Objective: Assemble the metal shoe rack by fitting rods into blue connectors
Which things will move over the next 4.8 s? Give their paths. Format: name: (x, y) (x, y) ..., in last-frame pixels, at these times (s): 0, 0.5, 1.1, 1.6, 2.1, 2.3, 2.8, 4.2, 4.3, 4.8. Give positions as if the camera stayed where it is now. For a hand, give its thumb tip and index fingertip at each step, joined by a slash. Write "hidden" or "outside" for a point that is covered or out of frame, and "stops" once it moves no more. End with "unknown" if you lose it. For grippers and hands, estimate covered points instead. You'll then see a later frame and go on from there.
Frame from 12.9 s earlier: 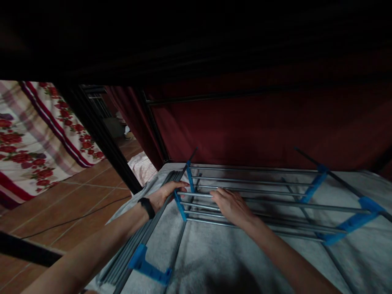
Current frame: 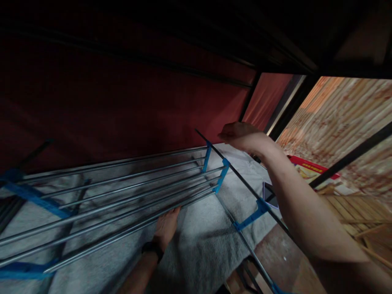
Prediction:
metal shoe rack with blue connectors: (144, 195) (142, 196) (145, 194) (144, 195) (150, 196) (158, 195) (158, 196) (151, 200) stops
right hand: (213, 135)/(220, 138) (170, 166)/(169, 172) (218, 199)/(216, 190) (215, 197)/(215, 192) (205, 206)/(205, 199) (186, 213)/(179, 206) (181, 211)/(175, 210) (180, 209)/(174, 207) (179, 210)/(173, 207) (170, 216)/(164, 214)

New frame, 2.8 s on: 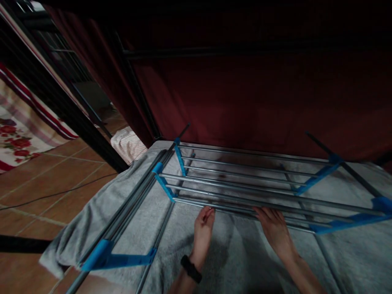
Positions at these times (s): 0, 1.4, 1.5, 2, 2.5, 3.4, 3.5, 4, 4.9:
metal shoe rack with blue connectors: (239, 188) (236, 189) (236, 189) (237, 188) (236, 189) (229, 183) (226, 181) stops
left hand: (213, 212)/(212, 208) (191, 194)/(187, 193) (192, 195)/(188, 196) (173, 193)/(170, 190) (173, 196)/(171, 191) (217, 212)/(220, 205) (220, 209)/(224, 205) stops
right hand: (259, 217)/(252, 211) (260, 215)/(253, 209) (259, 215)/(253, 208) (248, 214)/(242, 208) (248, 213)/(242, 208) (313, 244)/(318, 230) (313, 240)/(317, 227) (306, 229)/(310, 228) (304, 228)/(308, 228)

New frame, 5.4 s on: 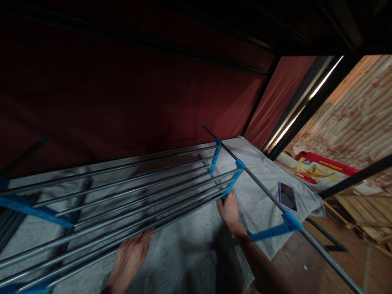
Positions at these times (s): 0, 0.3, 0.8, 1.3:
metal shoe rack with blue connectors: (151, 197) (152, 198) (155, 197) (158, 201)
left hand: (148, 237)/(154, 229) (147, 237)/(153, 229) (150, 244)/(152, 230) outside
right hand: (221, 199)/(223, 198) (221, 200)/(222, 198) (221, 201)/(226, 199) (214, 224)/(217, 208)

